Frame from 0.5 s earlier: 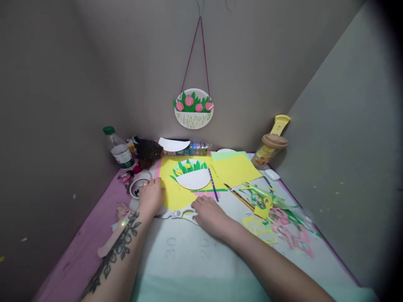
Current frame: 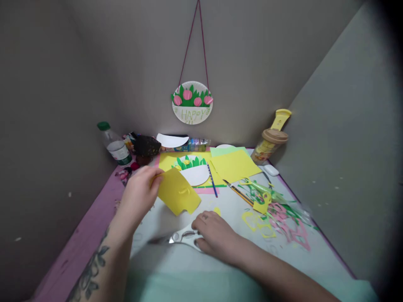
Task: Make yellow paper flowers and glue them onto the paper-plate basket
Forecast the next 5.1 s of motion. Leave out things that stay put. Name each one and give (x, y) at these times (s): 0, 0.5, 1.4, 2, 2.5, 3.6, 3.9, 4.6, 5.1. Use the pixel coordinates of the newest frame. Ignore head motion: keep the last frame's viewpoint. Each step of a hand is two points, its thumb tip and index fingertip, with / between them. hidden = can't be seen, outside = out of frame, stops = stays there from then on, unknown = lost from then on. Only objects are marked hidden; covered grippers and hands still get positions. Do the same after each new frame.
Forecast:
yellow paper sheet with notched corner: (178, 191) (170, 177) (170, 167) (171, 171) (180, 173) (187, 178) (185, 177) (190, 169) (199, 183)
white scissors: (183, 237) (195, 234) stops
small yellow paper petal cutout: (217, 211) (217, 211) (217, 211) (217, 211) (214, 197) (214, 203) (213, 205) hidden hidden
left hand: (160, 177)/(162, 174) (143, 168)/(143, 165) (188, 183)/(184, 172) (183, 182)/(179, 170) (193, 188)/(191, 177) (210, 201)/(209, 196) (210, 202)/(206, 194) (212, 201)/(205, 187) (207, 197)/(203, 190)
right hand: (197, 240)/(195, 230) (202, 220)/(202, 219) (219, 199)/(218, 196) (222, 213)/(215, 205) (216, 197)/(215, 196) (216, 199)/(219, 199) (217, 200)/(217, 201) (217, 196)/(222, 184) (214, 195)/(220, 189)

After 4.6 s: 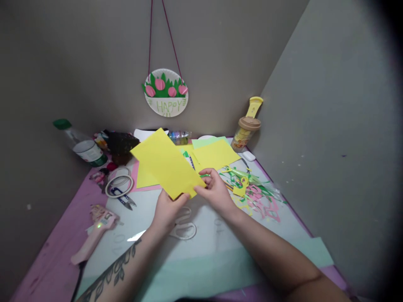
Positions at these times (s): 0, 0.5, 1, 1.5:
yellow paper sheet with notched corner: (167, 164) (178, 177) (147, 168) (114, 164)
white scissors: (181, 226) (181, 226) (158, 236) (181, 195)
left hand: (190, 194)/(185, 180) (185, 190)/(182, 184) (154, 176)/(150, 167) (124, 171)/(120, 160)
right hand: (195, 188)/(200, 175) (192, 187)/(199, 181) (182, 236)/(177, 224) (201, 209)/(198, 202)

